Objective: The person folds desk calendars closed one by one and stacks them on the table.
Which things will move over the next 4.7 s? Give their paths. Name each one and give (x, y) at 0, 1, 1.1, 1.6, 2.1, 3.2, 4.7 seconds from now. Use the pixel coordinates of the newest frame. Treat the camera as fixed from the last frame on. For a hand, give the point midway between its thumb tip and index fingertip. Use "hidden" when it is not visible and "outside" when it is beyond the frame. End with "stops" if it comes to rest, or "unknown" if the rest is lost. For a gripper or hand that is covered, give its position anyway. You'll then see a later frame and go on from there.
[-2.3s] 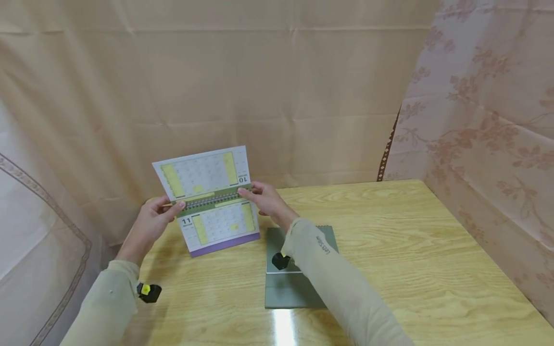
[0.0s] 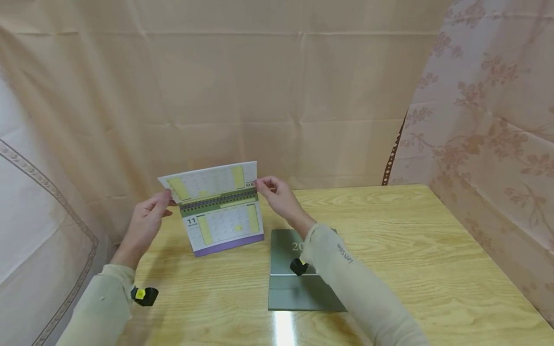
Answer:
left hand: (177, 195) (174, 201) (174, 203) (174, 206) (174, 208) (174, 222) (184, 225)
right hand: (256, 184) (258, 184) (259, 185) (257, 185) (257, 186) (260, 199) (260, 207)

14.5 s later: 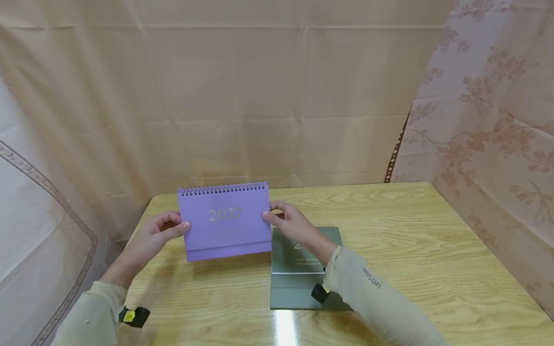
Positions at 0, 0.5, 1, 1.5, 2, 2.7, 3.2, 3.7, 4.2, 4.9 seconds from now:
purple desk calendar: (225, 221) (225, 223) (228, 232) (227, 235) (227, 233) (226, 230) (227, 233) (226, 234) (226, 234) (234, 236)
left hand: (188, 225) (188, 224) (194, 224) (196, 224) (195, 222) (194, 218) (194, 220) (194, 220) (196, 221) (204, 222)

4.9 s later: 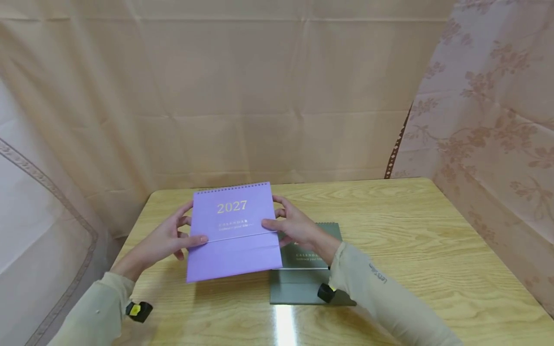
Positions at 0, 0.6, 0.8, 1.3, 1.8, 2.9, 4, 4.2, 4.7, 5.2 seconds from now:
purple desk calendar: (234, 232) (248, 227) (256, 225) (280, 227) (296, 238) (311, 255) (311, 260) stops
left hand: (204, 218) (218, 214) (226, 210) (249, 212) (265, 222) (283, 237) (286, 249) (284, 250) stops
right hand: (265, 209) (280, 208) (288, 207) (312, 210) (326, 221) (339, 239) (340, 246) stops

